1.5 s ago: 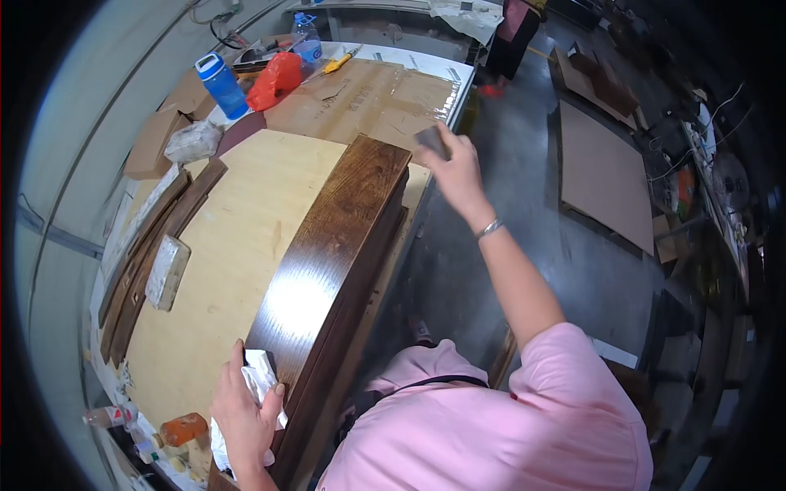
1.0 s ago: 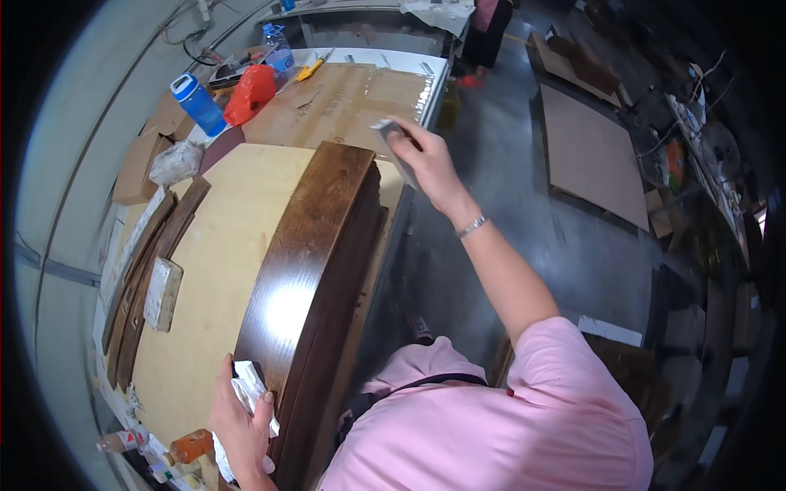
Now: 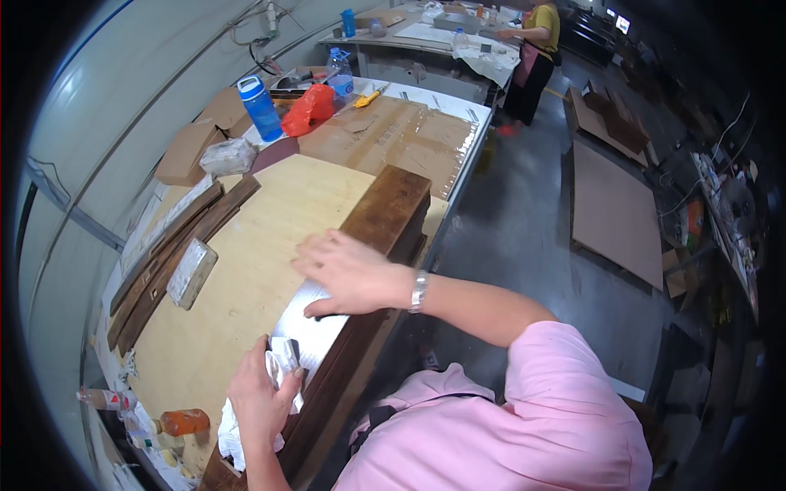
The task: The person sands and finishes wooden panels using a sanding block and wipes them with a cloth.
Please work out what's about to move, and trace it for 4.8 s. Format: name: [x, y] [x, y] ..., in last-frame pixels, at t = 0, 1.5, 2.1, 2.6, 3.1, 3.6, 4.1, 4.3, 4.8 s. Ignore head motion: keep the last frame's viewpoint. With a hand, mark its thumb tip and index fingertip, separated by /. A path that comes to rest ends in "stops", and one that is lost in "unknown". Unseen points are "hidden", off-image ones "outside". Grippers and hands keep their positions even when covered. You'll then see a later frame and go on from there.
white cloth: [255, 399] [268, 376] outside outside outside outside outside outside [167, 475]
small folded sandpaper piece: hidden hidden hidden hidden [247, 486] [247, 486] [249, 486] outside [203, 476]
left hand: [297, 375]/[264, 341] [258, 365]/[245, 338] unknown
right hand: [312, 313]/[296, 261] [372, 268]/[355, 249] [394, 236]/[371, 224] [423, 202]/[404, 194] [443, 191]/[423, 182] [461, 179]/[443, 167] [463, 181]/[445, 167] [428, 198]/[413, 190] [217, 484]/[214, 471]

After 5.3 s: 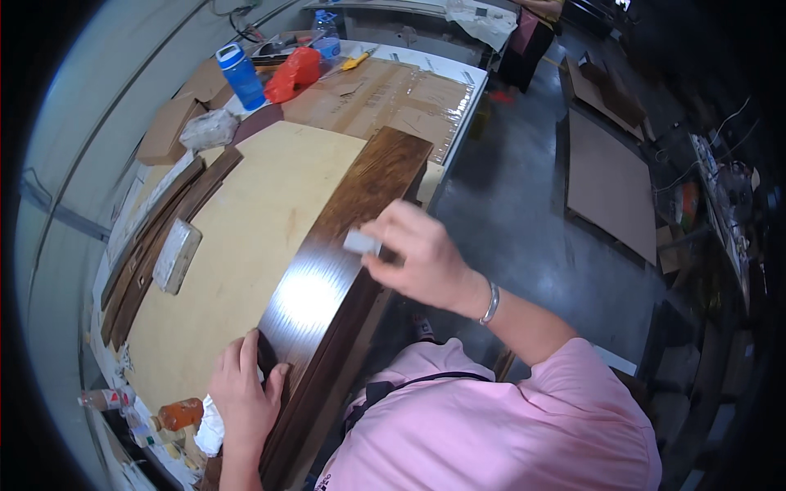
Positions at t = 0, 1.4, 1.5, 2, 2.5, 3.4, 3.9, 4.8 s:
white cloth: [211, 426] [235, 400] [228, 454] outside [224, 454] [211, 462] [256, 399] [266, 380]
small folded sandpaper piece: [362, 243] [325, 207] [329, 203] [326, 199] [243, 429] [215, 423] [203, 419] [228, 383]
dark wooden panel with cutout: [295, 317] [295, 317] [295, 317] [295, 317] [295, 317] [244, 227] [385, 116] [317, 130]
left hand: [276, 371]/[253, 335] [316, 368]/[286, 345] [287, 432]/[267, 416] outside [263, 444]/[226, 437] outside [217, 424]/[214, 406] [250, 384]/[236, 377]
right hand: [369, 257]/[364, 232] [312, 210]/[314, 208] [328, 203]/[320, 203] [326, 204]/[316, 197] [257, 446]/[220, 419] [278, 196]/[267, 171] [420, 110]/[428, 111] [306, 132]/[297, 134]

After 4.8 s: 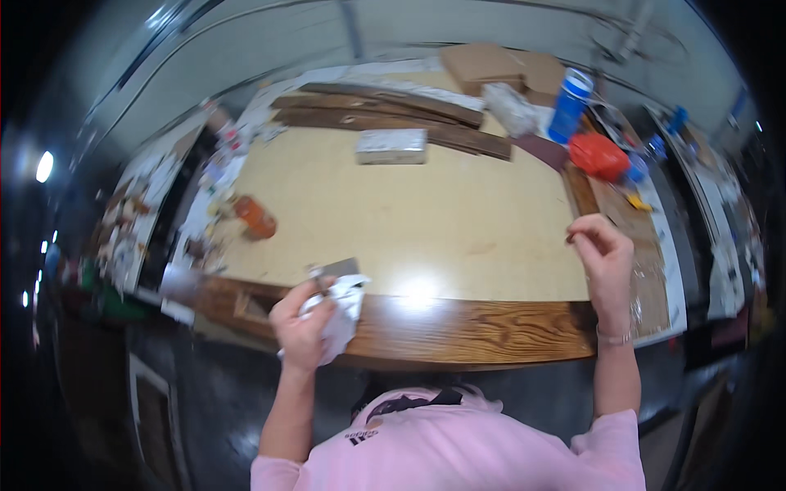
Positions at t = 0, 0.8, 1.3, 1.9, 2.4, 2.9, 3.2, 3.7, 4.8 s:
white cloth: [340, 313] [198, 306] [205, 309] [204, 298] [197, 304] [167, 294] [170, 263] [170, 259] [176, 271]
small folded sandpaper piece: [319, 280] [179, 263] [167, 291] [192, 241] [180, 259] [214, 268] [304, 270] [447, 288] [601, 289]
left hand: [329, 300]/[327, 282] [221, 333]/[211, 307] [219, 329]/[214, 310] [217, 328]/[213, 310] [216, 323]/[210, 305] [169, 270]/[170, 255] [210, 272]/[206, 268] [206, 267]/[204, 263] [224, 257]/[217, 263]
right hand: [573, 239]/[568, 231] [182, 267]/[176, 259] [168, 292]/[172, 288] [187, 246]/[197, 242] [179, 262]/[189, 258] [217, 271]/[224, 268] [297, 266]/[311, 273] [440, 279]/[456, 293] [601, 290]/[608, 291]

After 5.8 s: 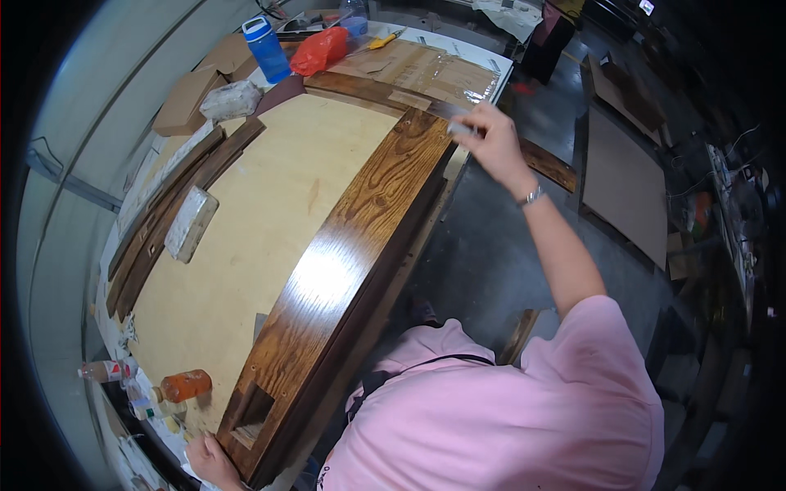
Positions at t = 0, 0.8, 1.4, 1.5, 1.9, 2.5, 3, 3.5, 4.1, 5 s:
white cloth: [193, 466] [200, 478] outside outside [223, 487] outside outside [231, 446] [219, 483] [326, 371]
small folded sandpaper piece: [459, 129] [392, 242] [263, 471] [257, 480] outside [277, 438] [371, 281] [259, 320] [259, 334] [392, 358]
left hand: [204, 435]/[207, 445] [206, 438]/[209, 446] [215, 466]/[209, 455] [215, 461]/[209, 451] [217, 457]/[212, 448] [215, 461]/[211, 453] [209, 466]/[204, 458] [282, 459]/[249, 442] [249, 483]/[228, 469] [330, 364]/[339, 336]
right hand: [456, 142]/[456, 127] [401, 249]/[390, 233] [276, 469]/[266, 468] outside outside outside [361, 289]/[361, 273] [262, 328]/[261, 315] [264, 338]/[260, 325] [380, 376]/[383, 359]

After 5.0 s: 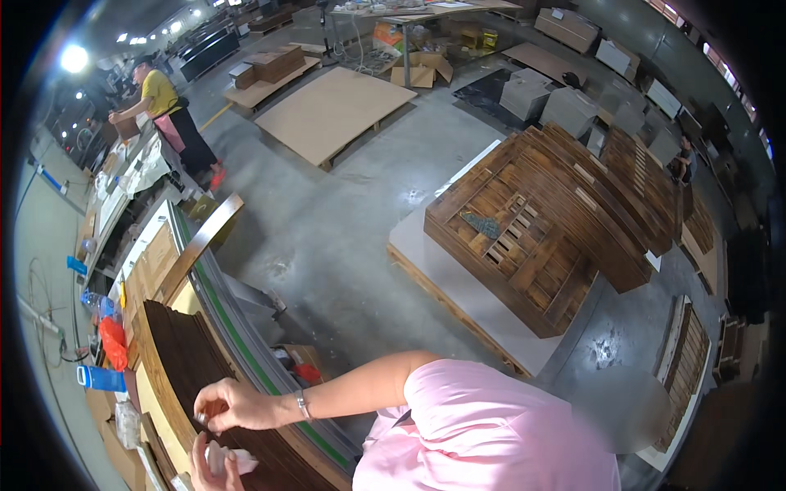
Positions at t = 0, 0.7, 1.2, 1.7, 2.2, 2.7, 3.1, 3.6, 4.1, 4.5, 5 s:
white cloth: [228, 460] outside [224, 466] [197, 458] [193, 449] outside outside outside outside outside outside
small folded sandpaper piece: [203, 419] outside outside outside outside hidden hidden hidden hidden hidden outside
dark wooden panel with cutout: [166, 387] [166, 387] [166, 387] [166, 387] [166, 387] [166, 387] outside outside [242, 480] [224, 477] [240, 480]
left hand: [223, 455]/[203, 438] outside outside outside outside outside outside outside outside outside outside
right hand: [212, 432]/[204, 423] outside [217, 449]/[206, 447] [212, 444]/[201, 447] [195, 428]/[191, 433] outside outside outside outside outside outside

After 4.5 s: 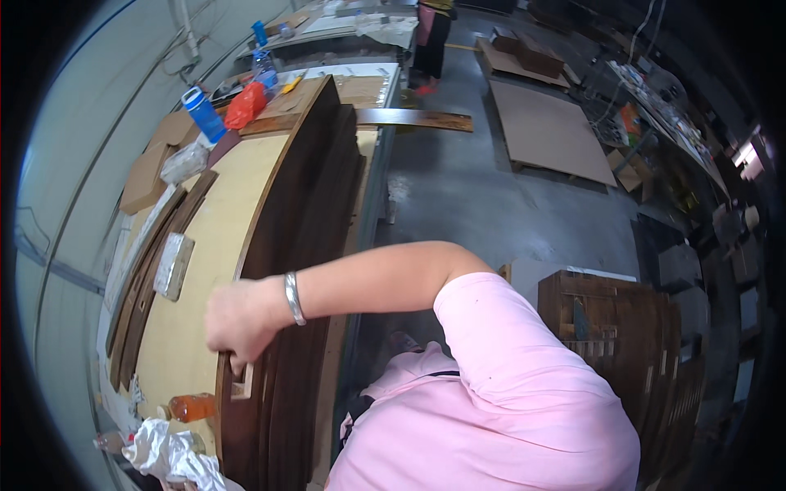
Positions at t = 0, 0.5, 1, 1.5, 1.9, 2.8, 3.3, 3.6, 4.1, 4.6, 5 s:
white cloth: [174, 457] [211, 460] [215, 458] [216, 442] [252, 457] [260, 435] [246, 441] [259, 456] outside outside outside
small folded sandpaper piece: hidden [194, 469] [198, 458] [203, 443] [158, 438] outside [214, 479] [212, 470] [209, 452] [212, 447] [213, 447]
dark wooden panel with cutout: [254, 282] [254, 296] [260, 309] [262, 344] stops
left hand: [185, 479]/[181, 478] [198, 469]/[200, 465] [212, 469]/[209, 465] [221, 442]/[204, 447] [280, 457]/[241, 459] [269, 439]/[248, 431] [266, 442]/[247, 437] [287, 464]/[267, 464] outside outside outside
right hand: [243, 370]/[238, 343] [268, 369]/[239, 338] [287, 362]/[237, 341] [210, 443]/[196, 436] [165, 444]/[155, 442] outside [216, 484]/[208, 475] [220, 479]/[215, 467] [209, 461]/[210, 452] [216, 451]/[212, 444] [215, 450]/[211, 444]

